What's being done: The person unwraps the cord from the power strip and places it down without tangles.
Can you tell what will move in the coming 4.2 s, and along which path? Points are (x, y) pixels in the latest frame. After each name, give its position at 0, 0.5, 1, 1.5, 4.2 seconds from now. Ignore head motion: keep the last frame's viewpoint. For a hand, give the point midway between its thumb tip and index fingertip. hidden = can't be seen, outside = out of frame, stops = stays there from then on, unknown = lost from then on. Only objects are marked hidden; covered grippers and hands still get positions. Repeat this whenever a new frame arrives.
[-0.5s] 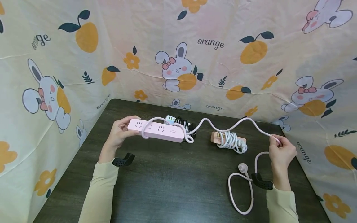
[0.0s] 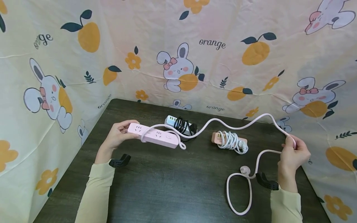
pink power strip with pink cord: (153, 136) (140, 127) (122, 126) (112, 131) (129, 139)
left hand: (138, 131) (122, 125) (103, 126) (92, 131) (116, 147)
right hand: (289, 136) (295, 144) (295, 148) (304, 158) unknown

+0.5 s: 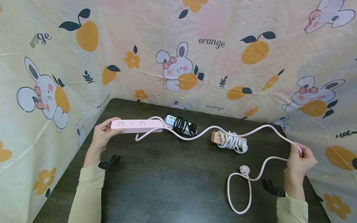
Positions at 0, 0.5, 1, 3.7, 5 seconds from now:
pink power strip with pink cord: (138, 126) (119, 124) (109, 130) (128, 138) (152, 130)
left hand: (121, 125) (102, 125) (91, 131) (115, 147) (159, 119)
right hand: (295, 144) (295, 147) (304, 157) unknown

